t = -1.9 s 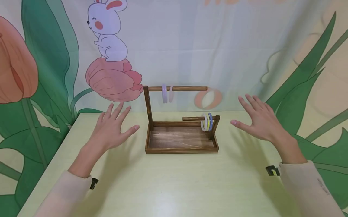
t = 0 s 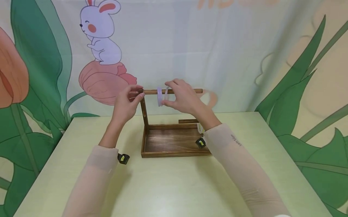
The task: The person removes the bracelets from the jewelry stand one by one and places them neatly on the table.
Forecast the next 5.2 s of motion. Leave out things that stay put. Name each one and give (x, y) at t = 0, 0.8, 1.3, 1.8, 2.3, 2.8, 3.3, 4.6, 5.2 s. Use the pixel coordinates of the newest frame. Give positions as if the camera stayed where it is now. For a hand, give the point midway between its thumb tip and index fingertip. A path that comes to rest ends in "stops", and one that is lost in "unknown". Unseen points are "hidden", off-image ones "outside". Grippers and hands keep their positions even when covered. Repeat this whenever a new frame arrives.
pale pink translucent bracelet: (166, 96) (167, 97) (168, 96) (178, 95) (196, 93) (204, 94) (206, 101) (169, 144) (158, 161)
right hand: (164, 95) (165, 97) (165, 96) (174, 96) (191, 93) (199, 94) (201, 100) (170, 141) (158, 156)

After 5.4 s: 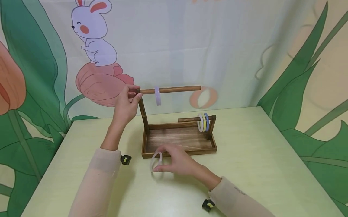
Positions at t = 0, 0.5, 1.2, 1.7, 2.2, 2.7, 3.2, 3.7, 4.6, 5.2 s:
pale pink translucent bracelet: (156, 162) (155, 168) (157, 170) (159, 172) stops
right hand: (156, 158) (156, 163) (157, 165) (160, 166) stops

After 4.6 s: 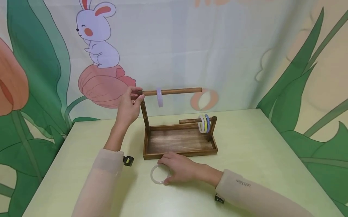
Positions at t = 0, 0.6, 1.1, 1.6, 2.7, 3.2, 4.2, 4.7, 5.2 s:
right hand: (162, 169) (162, 169) (161, 169) (162, 169) (161, 117) (160, 97) stops

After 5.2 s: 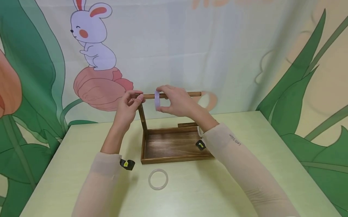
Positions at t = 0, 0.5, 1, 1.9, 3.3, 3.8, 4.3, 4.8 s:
lavender translucent bracelet: (159, 101) (158, 101) (158, 101) (159, 100) (178, 95) (189, 92) (197, 93) (200, 96)
right hand: (158, 101) (158, 101) (158, 101) (159, 101) (176, 95) (185, 94) (192, 94) (195, 97)

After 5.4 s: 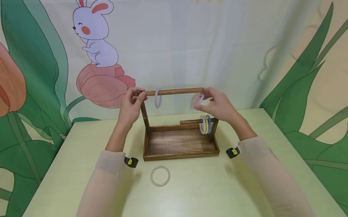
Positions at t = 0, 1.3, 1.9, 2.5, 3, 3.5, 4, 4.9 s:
lavender translucent bracelet: (199, 101) (177, 121) (175, 143) (179, 156) (179, 165) (180, 169) stops
right hand: (196, 101) (179, 120) (176, 140) (180, 151) (179, 159) (180, 164) stops

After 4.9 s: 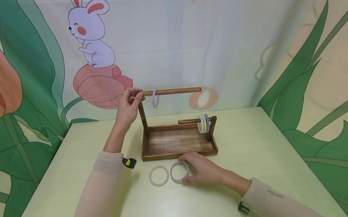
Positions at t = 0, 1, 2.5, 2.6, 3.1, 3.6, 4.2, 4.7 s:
right hand: (180, 166) (181, 166) (180, 166) (180, 166) (180, 165) (172, 154) (160, 137) (155, 113)

